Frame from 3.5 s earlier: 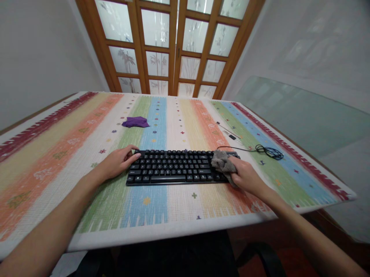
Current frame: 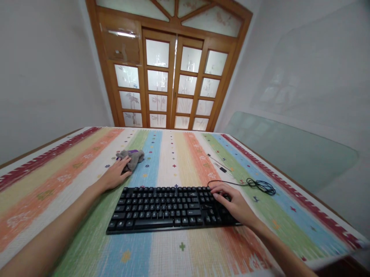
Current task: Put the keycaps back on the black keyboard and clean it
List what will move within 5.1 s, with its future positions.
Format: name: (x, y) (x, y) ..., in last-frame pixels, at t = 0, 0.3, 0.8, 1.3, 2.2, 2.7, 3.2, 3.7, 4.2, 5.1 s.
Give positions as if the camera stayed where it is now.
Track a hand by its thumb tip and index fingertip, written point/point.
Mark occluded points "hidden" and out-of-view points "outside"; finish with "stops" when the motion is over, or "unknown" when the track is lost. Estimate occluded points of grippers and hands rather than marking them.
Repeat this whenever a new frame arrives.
black keyboard: (178, 207) (178, 207) (178, 207) (178, 207) (178, 207) (178, 207) (178, 207) (182, 209) (220, 211) (238, 178)
coiled black keyboard cable: (261, 186) (261, 186) (256, 184) (227, 175) (174, 170) (174, 170) (174, 170) (174, 170) (187, 170) (222, 155)
small brush and keycap puller: (220, 165) (220, 165) (220, 165) (220, 165) (220, 165) (196, 162) (178, 159) stops
left hand: (130, 171)/(131, 161) (125, 175)/(127, 170) (132, 183)/(135, 182) (134, 191)/(137, 189) (134, 190)/(136, 191) (135, 190)/(136, 191) (135, 193)/(137, 188) (144, 208)/(143, 189) (155, 208)/(159, 194) (157, 198)/(160, 185)
right hand: (215, 194)/(212, 196) (245, 183)/(244, 178) (253, 187)/(252, 179) (227, 176)/(226, 175) (216, 166)/(217, 164) (197, 165)/(195, 166) (181, 162)/(178, 160) (183, 238)/(175, 194) (223, 236)/(209, 197) (231, 183)/(233, 170)

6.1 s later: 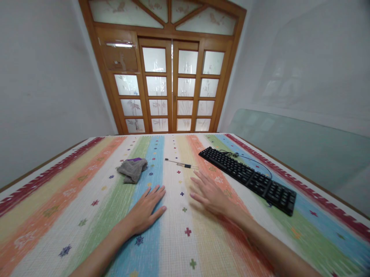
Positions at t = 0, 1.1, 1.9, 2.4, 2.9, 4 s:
right hand: (192, 195)/(190, 179) (188, 206)/(186, 190) (189, 206)/(186, 190) unknown

